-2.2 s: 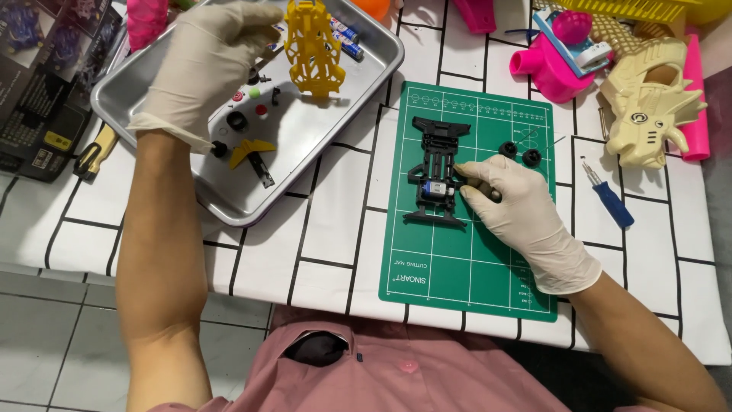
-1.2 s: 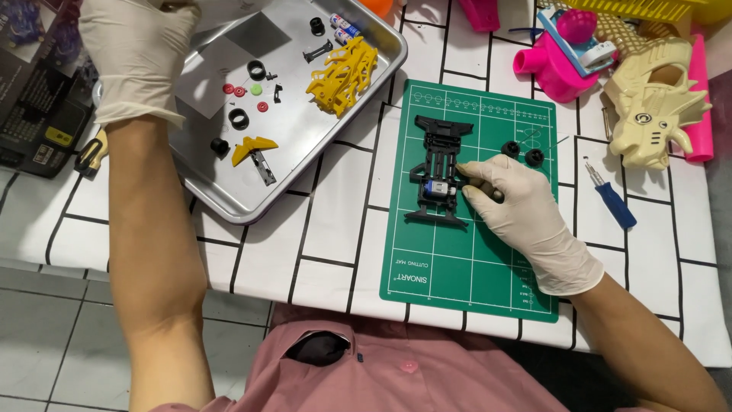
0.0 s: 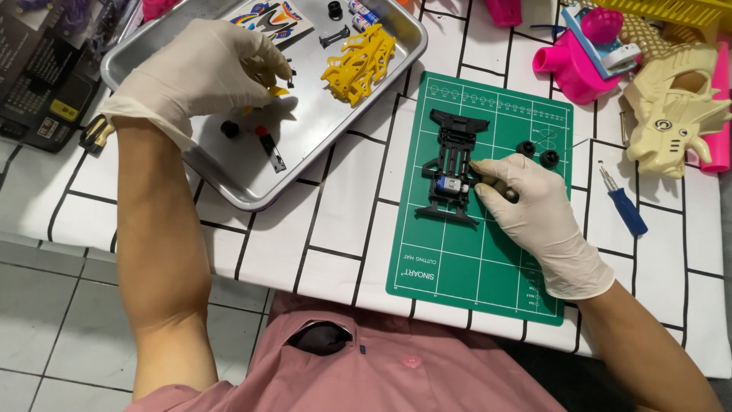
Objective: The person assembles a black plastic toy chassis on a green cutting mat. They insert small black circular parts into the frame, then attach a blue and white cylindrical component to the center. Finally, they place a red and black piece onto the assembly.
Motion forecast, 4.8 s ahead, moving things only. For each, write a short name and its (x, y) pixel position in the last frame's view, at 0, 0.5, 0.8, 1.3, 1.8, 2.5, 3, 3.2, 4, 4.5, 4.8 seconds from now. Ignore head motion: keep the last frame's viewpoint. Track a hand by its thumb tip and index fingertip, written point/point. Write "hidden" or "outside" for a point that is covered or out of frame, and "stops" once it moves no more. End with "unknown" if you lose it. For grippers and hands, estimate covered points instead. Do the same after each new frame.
yellow wing piece: (265, 96) (290, 89) stops
left hand: (276, 105)/(282, 79) (243, 127)/(251, 114) (240, 139)/(252, 128) (269, 83)/(275, 85) (417, 119)/(422, 122) (441, 135)/(446, 124) (437, 160)/(436, 117) (440, 163)/(447, 104) (440, 164)/(444, 129) (438, 162)/(444, 141) (437, 164)/(451, 137)
right hand: (479, 187)/(475, 163) (480, 187)/(475, 164) (478, 187)/(473, 165) (479, 187)/(473, 168) (490, 171)/(491, 154) (473, 142)/(478, 140) (472, 136)/(468, 139) (472, 134)/(463, 138) (469, 133)/(457, 139) (469, 136)/(458, 143) (469, 139)/(456, 140)

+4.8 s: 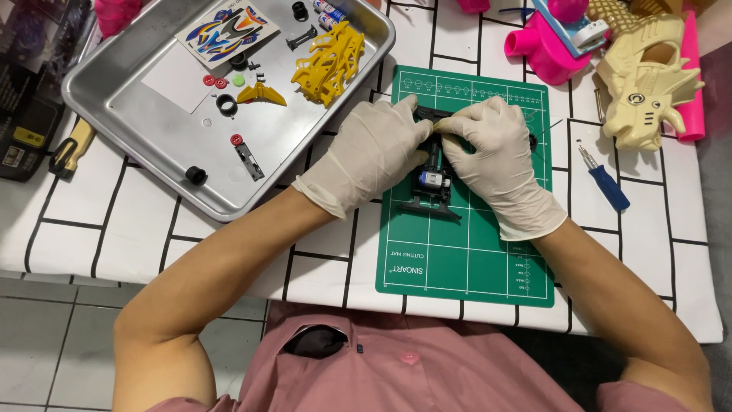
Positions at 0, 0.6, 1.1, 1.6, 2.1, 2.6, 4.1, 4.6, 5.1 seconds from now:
left hand: (418, 155)/(430, 127) (419, 156)/(428, 128) (419, 154)/(430, 122) (420, 156)/(429, 127) (421, 154)/(427, 129) (423, 142)/(422, 120) (503, 190)/(489, 211) (482, 154)/(511, 168) (245, 27)/(261, 26)
right hand: (447, 127)/(435, 129) (461, 135)/(445, 137) (458, 136)/(443, 134) (453, 136)/(442, 134) (458, 134)/(443, 130) (457, 133)/(441, 124) (425, 132)/(462, 90) (487, 145)/(501, 172) (474, 135)/(486, 140)

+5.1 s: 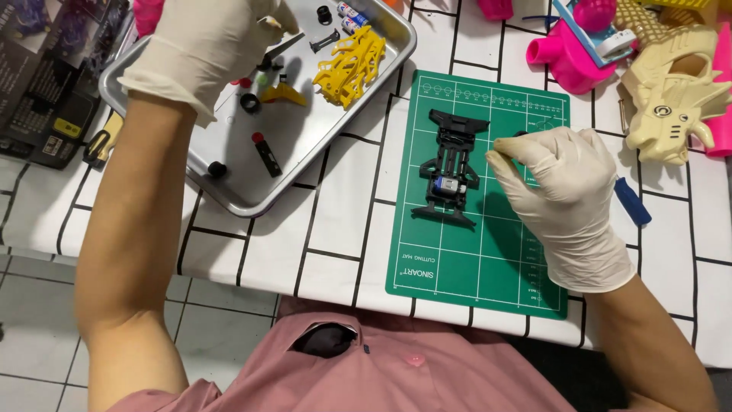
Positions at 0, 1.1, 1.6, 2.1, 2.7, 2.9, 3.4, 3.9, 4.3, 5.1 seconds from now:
tiny dark metal fitting: hidden (437, 123) (470, 139) hidden hidden hidden hidden hidden hidden hidden
left hand: (270, 28)/(286, 27) (434, 129)/(443, 121) (450, 132)/(488, 111) (440, 159)/(449, 109) (437, 163)/(452, 128) (436, 165)/(453, 132) (441, 160)/(450, 131) (442, 159)/(451, 136) (440, 159)/(451, 133) (439, 166)/(452, 119)
right hand: (490, 140)/(502, 145) (483, 148)/(488, 132) (469, 149)/(479, 131) (483, 116)/(481, 106) (476, 126)/(471, 120) (476, 127)/(470, 120) (478, 124)/(464, 118) (474, 122)/(465, 119) (471, 127)/(465, 122) (471, 129)/(469, 120)

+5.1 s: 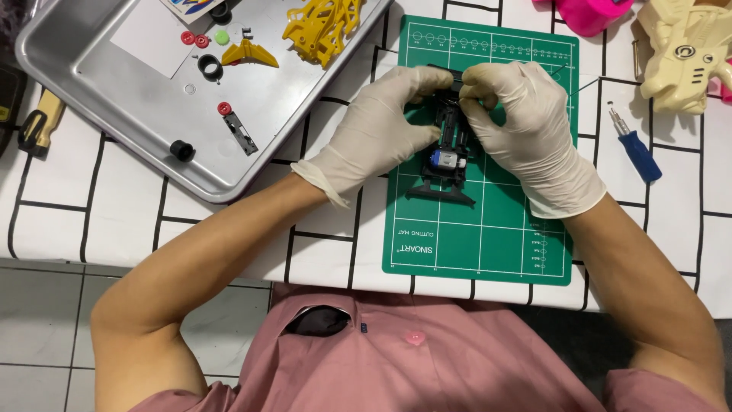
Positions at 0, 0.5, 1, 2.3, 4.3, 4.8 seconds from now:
black toy car chassis: (448, 137) (449, 141) (447, 144) (442, 148) stops
left hand: (436, 133)/(450, 77) (443, 106)/(408, 60) (439, 109)/(430, 53) (430, 109)/(430, 77) unknown
right hand: (472, 88)/(470, 78) (466, 91)/(471, 92) (462, 98)/(464, 97) (482, 94)/(473, 87) (502, 92)/(491, 87) (499, 90)/(489, 88)

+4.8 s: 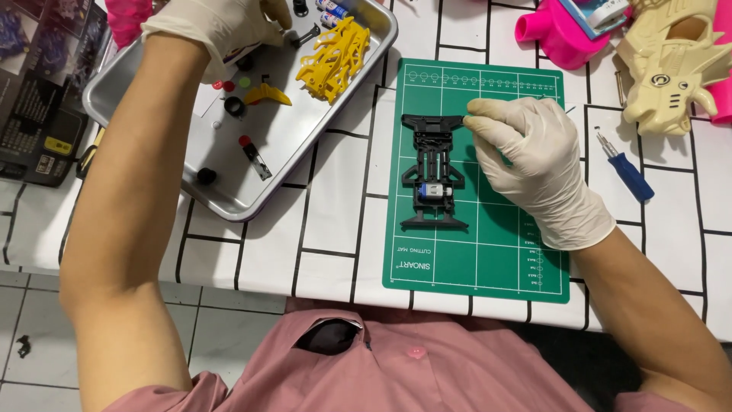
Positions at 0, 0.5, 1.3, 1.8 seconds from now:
yellow wing piece: (267, 93) (267, 93) (240, 108) hidden

